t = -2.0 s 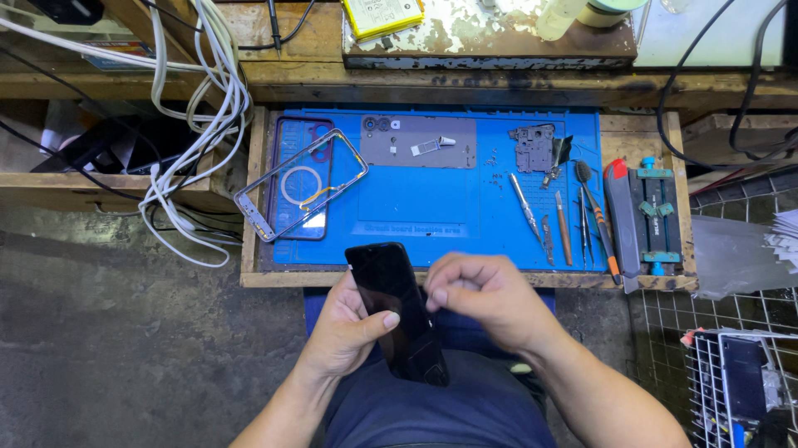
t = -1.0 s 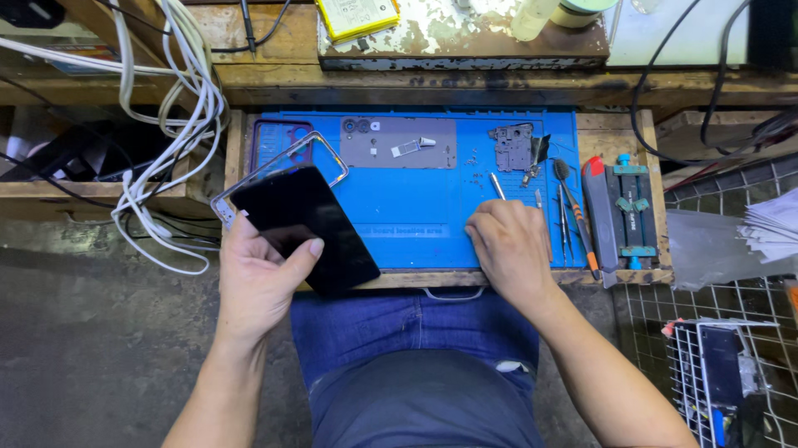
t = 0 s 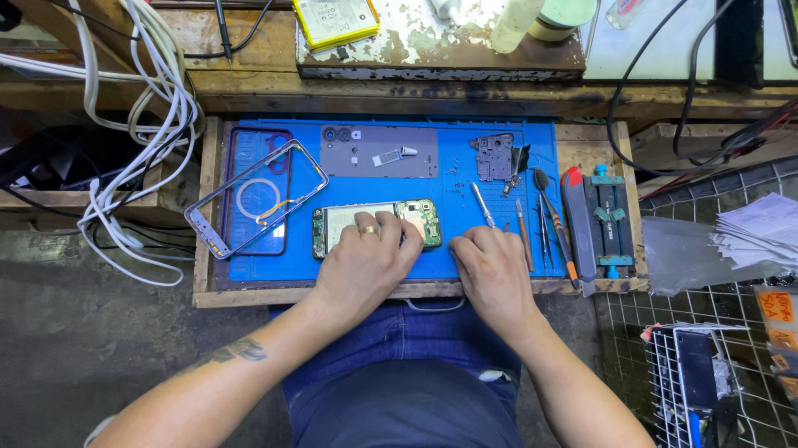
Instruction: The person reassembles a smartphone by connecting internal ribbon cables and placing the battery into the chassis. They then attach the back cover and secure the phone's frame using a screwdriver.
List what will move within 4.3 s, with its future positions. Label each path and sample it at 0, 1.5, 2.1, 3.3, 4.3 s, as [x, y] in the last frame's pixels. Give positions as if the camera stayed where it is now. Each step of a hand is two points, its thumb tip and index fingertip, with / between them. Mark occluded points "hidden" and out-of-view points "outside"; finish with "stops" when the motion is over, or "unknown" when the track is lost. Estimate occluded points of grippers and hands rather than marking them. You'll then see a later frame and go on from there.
opened smartphone body: [377, 224] [359, 235] stops
left hand: [393, 246]/[394, 220] [357, 296]/[336, 249] [354, 301]/[330, 248] [272, 249]/[248, 217] [258, 247]/[199, 178]
right hand: [455, 256]/[451, 249] [412, 255]/[386, 226] [409, 249]/[383, 223] outside [411, 256]/[401, 242]

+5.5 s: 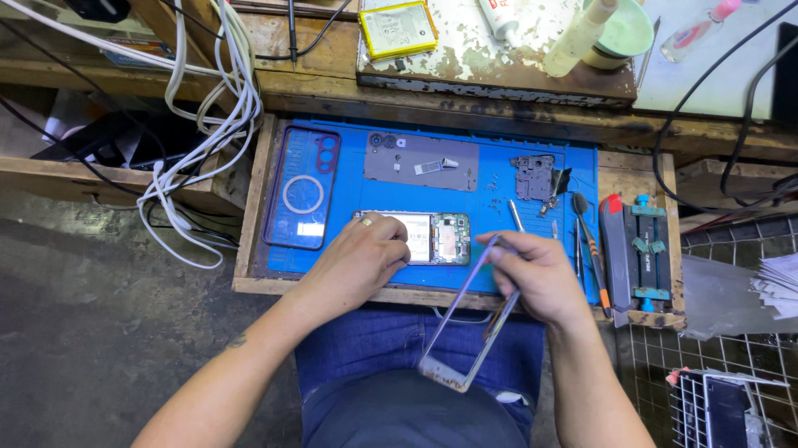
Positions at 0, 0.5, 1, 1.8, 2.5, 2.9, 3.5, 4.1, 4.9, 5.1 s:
hollow phone midframe: [473, 314] [445, 334] [445, 335] [444, 334] [442, 335] [438, 250] [420, 231] [436, 221] stops
left hand: [404, 266]/[400, 262] [392, 260]/[393, 258] [400, 247]/[394, 242] [404, 265]/[407, 215] [403, 237]/[401, 213] [422, 249]/[446, 246] [407, 277]/[426, 213] [424, 265]/[433, 201] stops
right hand: [492, 252]/[479, 239] [444, 278]/[417, 257] [445, 280]/[416, 261] [445, 280]/[416, 262] [447, 279]/[420, 264] [483, 212]/[470, 196] [510, 236]/[503, 204] [486, 255]/[474, 223] [461, 246]/[454, 207] [458, 244]/[453, 207]

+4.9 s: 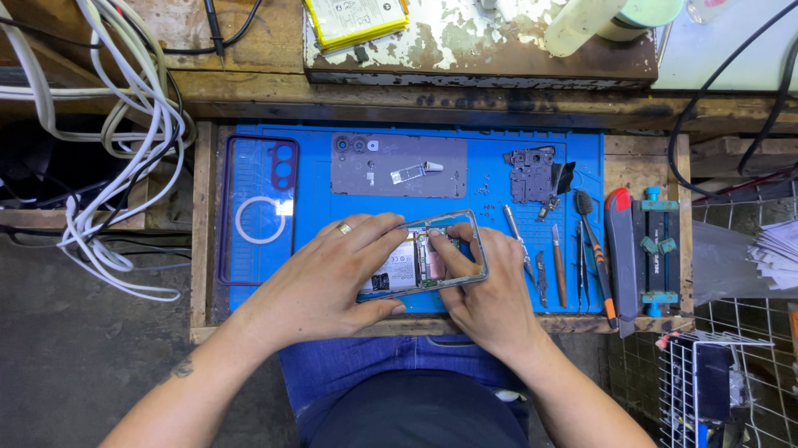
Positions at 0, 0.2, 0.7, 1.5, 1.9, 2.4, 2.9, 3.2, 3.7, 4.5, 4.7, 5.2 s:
hollow phone midframe: [408, 258] [408, 257] [406, 259] [408, 257] [410, 258] [406, 258] [399, 258] [390, 264] [390, 262] [398, 258] [400, 257] [393, 221]
dark motherboard cover plate: [530, 174] [530, 174] [530, 174] [530, 174] [530, 174] [530, 174] [530, 174] [530, 174] [530, 174] [530, 174] [533, 177] [553, 178]
left hand: [396, 311]/[405, 231] [396, 310]/[404, 232] [399, 307]/[410, 235] [397, 305]/[405, 236] [395, 306]/[402, 239] [395, 305]/[403, 235] [387, 310]/[396, 228] [386, 317]/[397, 239] [360, 305]/[352, 235] [397, 300]/[398, 239] [396, 290]/[395, 241] [387, 235]/[385, 207]
right hand: [445, 276]/[434, 233] [441, 273]/[432, 233] [434, 268]/[426, 236] [434, 264]/[425, 232] [444, 273]/[434, 231] [430, 267]/[420, 231] [488, 275]/[488, 234] [464, 294]/[464, 255] [459, 299]/[465, 254] [534, 200]/[553, 150] [537, 197]/[556, 145] [576, 192]/[580, 186]

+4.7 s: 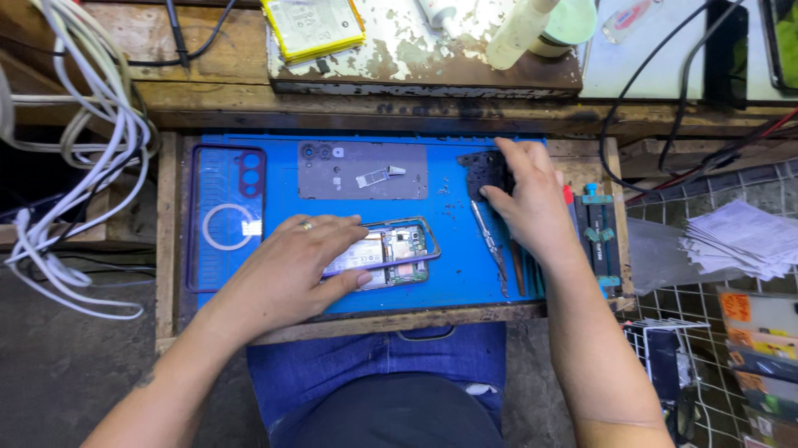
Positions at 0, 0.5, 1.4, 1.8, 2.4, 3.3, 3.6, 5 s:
hollow phone midframe: [368, 249] [359, 215] [350, 197] stops
dark motherboard cover plate: [485, 173] [501, 172] [435, 248] [428, 264] [432, 264] [392, 252] stops
left hand: [365, 277]/[362, 233] [354, 225]/[350, 202] [345, 215]/[341, 182] [414, 269]/[408, 247] [416, 283]/[419, 263] [394, 292]/[390, 251] [400, 288]/[402, 247] [394, 298]/[387, 236]
right hand: [488, 190]/[501, 142] [520, 180]/[523, 175] [453, 270]/[457, 253] [453, 280]/[472, 235] [412, 302]/[416, 286] [459, 236]/[464, 210] [468, 241]/[470, 222] [409, 266]/[400, 231]

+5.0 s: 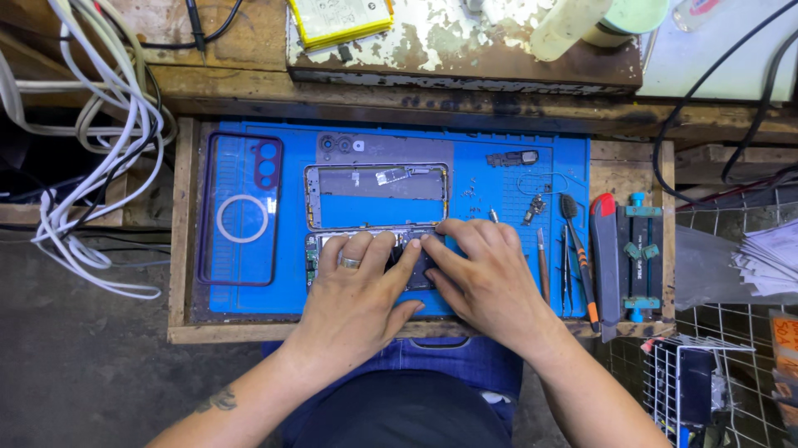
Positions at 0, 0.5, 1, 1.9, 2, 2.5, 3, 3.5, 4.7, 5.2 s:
left hand: [415, 308]/[414, 243] [414, 302]/[407, 246] [412, 286]/[412, 247] [425, 287]/[417, 247] [424, 287]/[417, 248] [411, 284]/[413, 249] [410, 286]/[414, 244] [405, 286]/[397, 240] [400, 309]/[398, 264] [404, 335]/[399, 280]
right hand: [434, 275]/[428, 238] [433, 277]/[422, 238] [437, 287]/[425, 243] [443, 288]/[431, 240] [442, 289]/[432, 242] [438, 289]/[434, 248] [426, 287]/[428, 247] [426, 285]/[412, 259] [428, 288]/[408, 260] [428, 290]/[415, 265]

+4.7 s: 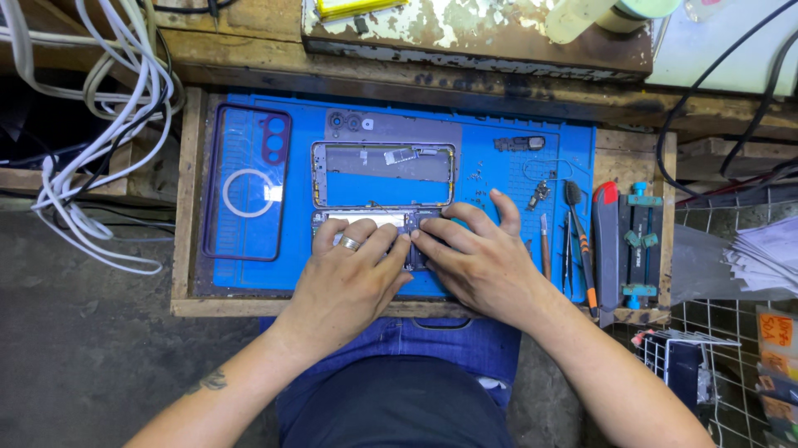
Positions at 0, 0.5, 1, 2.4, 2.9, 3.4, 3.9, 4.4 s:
silver precision screwdriver: [501, 200] [501, 200] [501, 200] [501, 200] [501, 200] [501, 200] [559, 212] [576, 223]
left hand: [409, 282]/[408, 238] [412, 308]/[408, 253] [425, 307]/[416, 250] [416, 296]/[412, 249] [416, 298]/[416, 245] [418, 276]/[419, 247] [419, 279]/[418, 251] [424, 285]/[423, 248]
right hand: [435, 265]/[417, 236] [435, 266]/[423, 241] [449, 264]/[434, 237] [454, 274]/[446, 238] [485, 252]/[481, 222] [562, 249]/[567, 234] [544, 232]/[571, 189] [559, 229]/[609, 198]

